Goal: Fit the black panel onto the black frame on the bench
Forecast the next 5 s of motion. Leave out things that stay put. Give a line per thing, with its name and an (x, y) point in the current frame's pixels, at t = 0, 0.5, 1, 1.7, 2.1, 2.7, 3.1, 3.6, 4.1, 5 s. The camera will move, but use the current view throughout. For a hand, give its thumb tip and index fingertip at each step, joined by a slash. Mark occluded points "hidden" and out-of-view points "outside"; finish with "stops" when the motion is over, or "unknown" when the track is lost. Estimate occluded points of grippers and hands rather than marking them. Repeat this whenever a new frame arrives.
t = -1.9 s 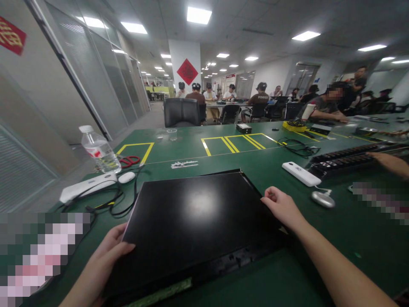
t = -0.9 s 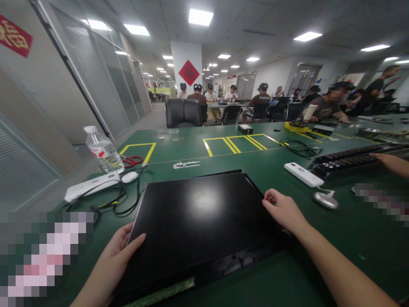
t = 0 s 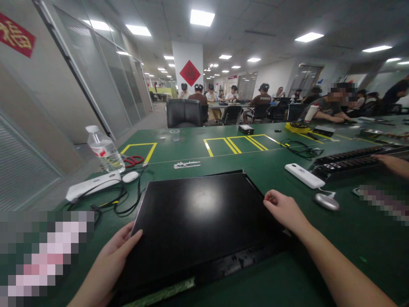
left hand: (150, 235)/(145, 219) (147, 232)/(142, 213) (148, 233)/(142, 215) (140, 231)/(140, 224) (141, 236)/(142, 228) (141, 237)/(141, 229) (144, 249)/(145, 226) (127, 288)/(149, 277) (122, 291)/(143, 285) unknown

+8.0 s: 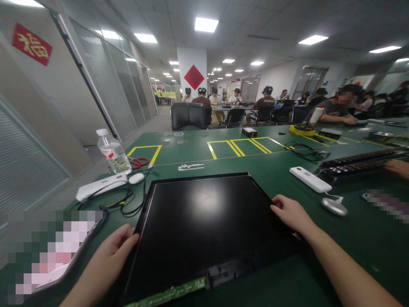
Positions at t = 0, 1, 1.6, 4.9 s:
black display panel: (205, 222) (205, 220) (205, 221) (225, 206)
left hand: (144, 230)/(128, 248) (148, 225)/(139, 214) (153, 234)/(147, 214) (137, 224)/(154, 223)
right hand: (272, 206)/(272, 205) (272, 206)/(272, 205) (274, 206)/(274, 206) (304, 192)/(282, 187)

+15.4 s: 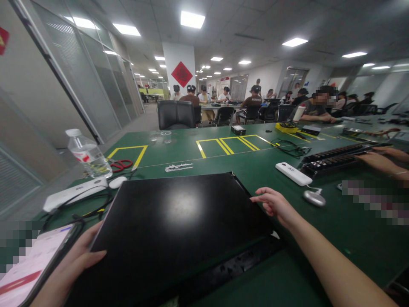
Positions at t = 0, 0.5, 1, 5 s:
right hand: (259, 197)/(259, 193) (259, 198)/(259, 194) (259, 198)/(260, 196) (255, 203)/(256, 205)

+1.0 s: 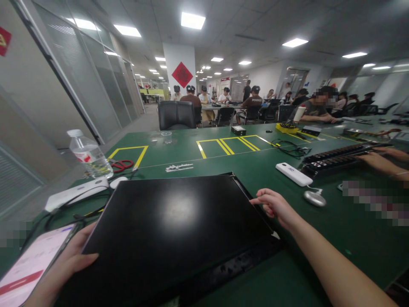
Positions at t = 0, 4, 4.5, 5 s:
black display panel: (176, 229) (183, 229) (185, 229) (187, 230)
left hand: (98, 242)/(98, 226) (121, 246)/(116, 232) (123, 243)/(119, 235) (126, 250)/(123, 243)
right hand: (258, 199)/(259, 197) (254, 203)/(255, 206) stops

